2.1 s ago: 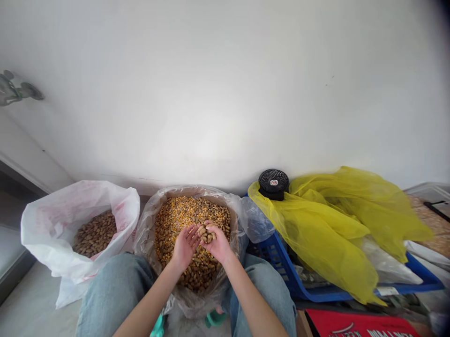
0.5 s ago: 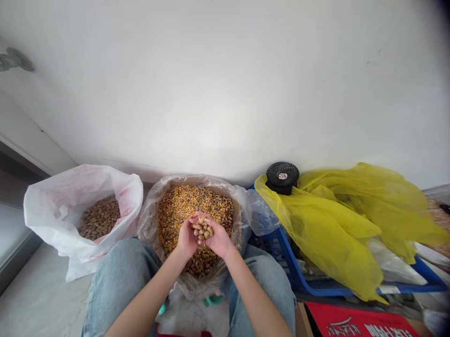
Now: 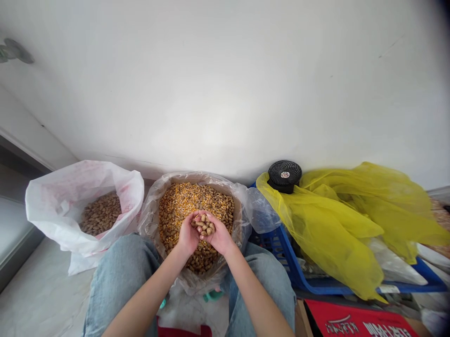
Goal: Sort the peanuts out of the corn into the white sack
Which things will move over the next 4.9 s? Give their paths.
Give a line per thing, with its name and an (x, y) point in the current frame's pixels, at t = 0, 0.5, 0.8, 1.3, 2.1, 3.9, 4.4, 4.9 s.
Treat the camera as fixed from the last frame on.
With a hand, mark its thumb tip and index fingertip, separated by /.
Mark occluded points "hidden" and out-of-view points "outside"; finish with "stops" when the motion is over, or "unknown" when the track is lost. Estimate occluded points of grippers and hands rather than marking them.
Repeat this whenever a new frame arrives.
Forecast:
handful of peanuts: (203, 226) (202, 231) (202, 230) (205, 226) (200, 228) (97, 209) hidden hidden
right hand: (208, 217)/(202, 213) (207, 214)/(195, 212) (210, 212)/(194, 213) (212, 212)/(198, 213) (215, 219)/(202, 219) (211, 218)/(204, 214) (204, 242)/(201, 236) (205, 255)/(198, 257)

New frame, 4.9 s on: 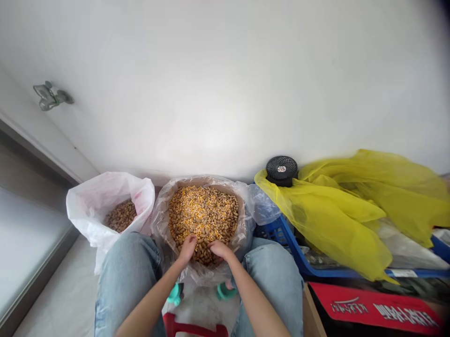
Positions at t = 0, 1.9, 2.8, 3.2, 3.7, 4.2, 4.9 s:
handful of peanuts: hidden hidden (209, 248) (212, 243) (212, 243) (212, 240) (216, 241)
left hand: (196, 239)/(197, 239) (187, 263)/(187, 258) (192, 256)/(197, 250) (192, 258)/(198, 253) (192, 255)/(197, 250) (197, 231)/(200, 228) (199, 235)/(198, 231)

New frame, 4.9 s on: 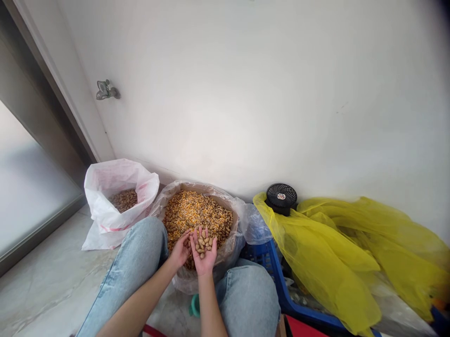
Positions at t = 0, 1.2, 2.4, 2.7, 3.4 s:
handful of peanuts: (203, 243) (203, 244) (202, 245) (202, 244) (183, 207)
left hand: (189, 235)/(189, 231) (188, 237)/(188, 234) (182, 233)/(184, 230) (148, 209)/(157, 201) (165, 213)/(167, 213)
right hand: (216, 238)/(207, 230) (212, 239)/(206, 230) (213, 239)/(206, 231) (212, 238)/(207, 230) (186, 198)/(182, 197)

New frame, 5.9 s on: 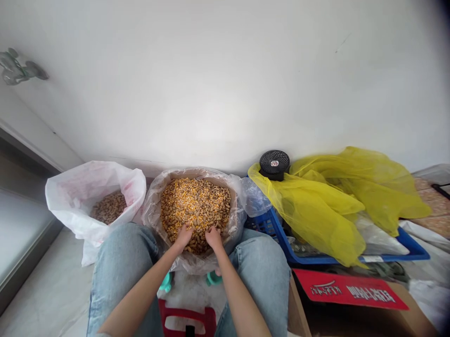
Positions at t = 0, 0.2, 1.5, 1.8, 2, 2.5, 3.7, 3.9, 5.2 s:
right hand: (208, 232)/(208, 231) (206, 235)/(204, 236) (204, 234)/(196, 229) (205, 237)/(197, 234) (205, 239)/(198, 236) (206, 241)/(200, 239) (197, 245)/(195, 247) (196, 245)/(195, 248) (190, 257)/(187, 250)

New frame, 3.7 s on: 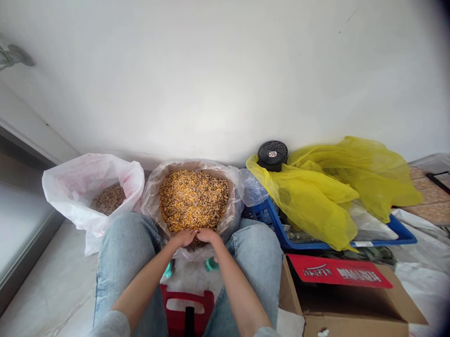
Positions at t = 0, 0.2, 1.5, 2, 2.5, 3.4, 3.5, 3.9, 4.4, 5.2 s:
handful of peanuts: hidden hidden hidden hidden (198, 223) (197, 211) (197, 211) (197, 214) (196, 212) (199, 208)
left hand: (198, 231)/(198, 235) (198, 230)/(197, 235) (195, 230)/(195, 235) (194, 226)/(195, 232) (189, 213)/(195, 216) (188, 204)/(189, 202) (188, 204)/(189, 202) (189, 207)/(189, 206) (186, 207)/(188, 206) (189, 203)/(191, 202)
right hand: (196, 234)/(195, 237) (196, 235)/(195, 237) (189, 245)/(186, 239) (189, 241)/(188, 237) (198, 215)/(197, 216) (201, 214)/(202, 206) stops

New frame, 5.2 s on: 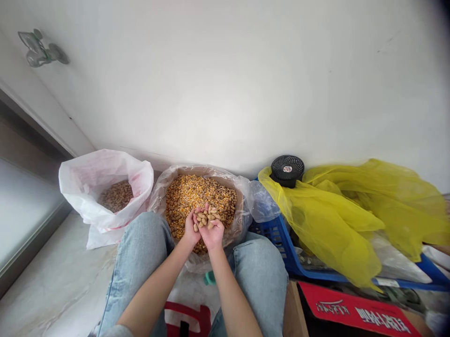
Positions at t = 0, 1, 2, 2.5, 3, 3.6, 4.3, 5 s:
small handful of peanuts: hidden (194, 216) (184, 216) (108, 190) hidden hidden hidden hidden
left hand: (196, 210)/(199, 210) (193, 211)/(195, 210) (179, 209)/(182, 210) (104, 186)/(111, 181) (137, 180)/(138, 177) (145, 184)/(147, 184) (173, 190)/(172, 190) (198, 203)/(190, 207)

